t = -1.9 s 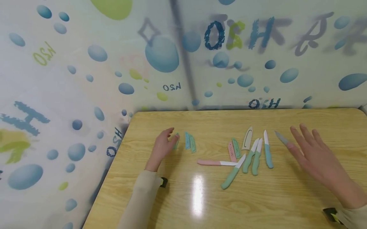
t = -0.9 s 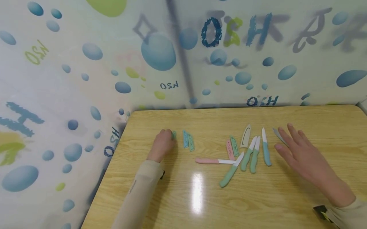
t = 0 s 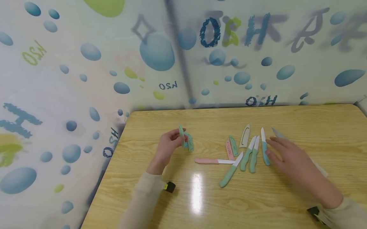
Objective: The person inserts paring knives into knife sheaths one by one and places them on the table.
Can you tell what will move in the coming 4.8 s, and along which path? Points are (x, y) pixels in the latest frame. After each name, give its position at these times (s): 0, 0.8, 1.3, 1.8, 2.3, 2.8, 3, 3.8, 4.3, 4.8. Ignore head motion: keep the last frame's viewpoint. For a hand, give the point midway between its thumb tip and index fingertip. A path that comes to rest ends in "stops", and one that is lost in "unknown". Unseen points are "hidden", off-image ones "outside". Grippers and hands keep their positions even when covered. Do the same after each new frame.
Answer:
green knife sheath: (182, 134) (194, 144) (198, 145) (200, 145) (202, 144) (204, 144) (205, 143) (210, 144) stops
green-handled paring knife: (254, 155) (254, 155) (254, 154) (255, 153) (266, 156) (260, 156) (254, 156) (238, 163) stops
left hand: (182, 134) (194, 141) (197, 142) (197, 144) (201, 139) (204, 140) (205, 139) (209, 139) stops
right hand: (263, 147) (253, 156) (252, 161) (254, 161) (263, 161) (261, 157) (254, 159) (237, 166) stops

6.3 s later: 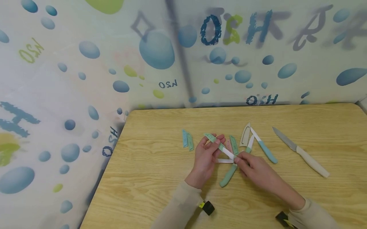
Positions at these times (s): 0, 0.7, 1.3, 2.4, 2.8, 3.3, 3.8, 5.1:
green knife sheath: (214, 141) (214, 135) (216, 136) (218, 138) (222, 140) (223, 140) (220, 139) (244, 136)
green-handled paring knife: (235, 158) (233, 151) (234, 150) (233, 150) (234, 149) (234, 150) (234, 150) (255, 149)
left hand: (215, 137) (214, 130) (216, 132) (219, 134) (223, 136) (223, 136) (219, 135) (212, 134)
right hand: (232, 162) (230, 154) (230, 155) (231, 155) (232, 154) (231, 154) (232, 154) (252, 151)

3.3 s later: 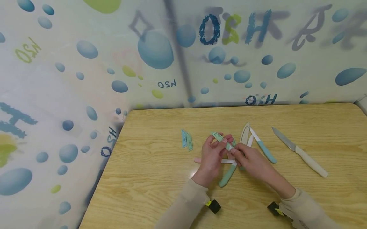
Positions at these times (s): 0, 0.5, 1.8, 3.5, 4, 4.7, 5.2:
green knife sheath: (222, 141) (219, 139) (244, 136) (299, 130) stops
green-handled paring knife: (233, 150) (233, 150) (254, 149) (307, 142) stops
left hand: (222, 136) (218, 135) (211, 134) (188, 136) (213, 127) (241, 125) (246, 128)
right hand: (230, 154) (231, 154) (251, 152) (310, 144) (305, 140) (302, 144) (298, 146)

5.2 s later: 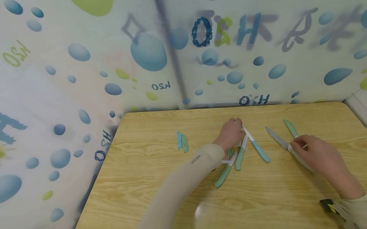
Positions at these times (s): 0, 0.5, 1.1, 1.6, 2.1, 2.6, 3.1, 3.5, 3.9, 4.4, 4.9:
cream knife sheath: (240, 132) (238, 132) (236, 131) (227, 128) (216, 133) (209, 136) (204, 137) (200, 137) stops
cream-handled steel knife: (291, 149) (291, 149) (291, 149) (292, 149) (291, 149) (291, 146) (284, 143) (275, 144) (262, 149) (253, 155) (249, 157)
left hand: (240, 128) (236, 128) (236, 129) (225, 123) (212, 128) (206, 130) (199, 131) (196, 130) stops
right hand: (290, 144) (289, 144) (290, 145) (292, 151) (292, 153) (293, 150) (283, 144) (271, 145) (258, 149) (250, 158) (246, 159)

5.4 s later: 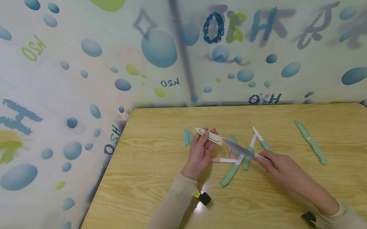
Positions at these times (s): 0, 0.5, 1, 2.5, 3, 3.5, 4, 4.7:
cream knife sheath: (209, 136) (210, 136) (213, 138) (219, 139) (220, 139) (221, 138) stops
cream-handled steel knife: (258, 157) (257, 157) (254, 158) (249, 157) (246, 154) (245, 152) (244, 151) (242, 150)
left hand: (204, 130) (205, 130) (208, 131) (215, 133) (216, 133) stops
right hand: (255, 160) (253, 160) (251, 159) (246, 159) (243, 156) (241, 154) (240, 152) (238, 151)

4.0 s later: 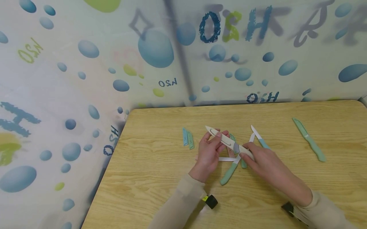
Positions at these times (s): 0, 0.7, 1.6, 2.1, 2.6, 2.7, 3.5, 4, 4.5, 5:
cream knife sheath: (221, 137) (221, 137) (222, 138) (222, 138) (228, 138) (229, 138) (278, 128) (286, 128) stops
cream-handled steel knife: (241, 149) (240, 149) (239, 148) (240, 148) (245, 150) (247, 150) (289, 145) (296, 142) stops
left hand: (217, 131) (217, 132) (218, 132) (219, 132) (225, 133) (224, 133) (201, 133) (193, 134) (185, 134) (182, 130)
right hand: (238, 151) (236, 150) (236, 149) (236, 149) (243, 153) (245, 153) (286, 151) (294, 148) (294, 148) (290, 141)

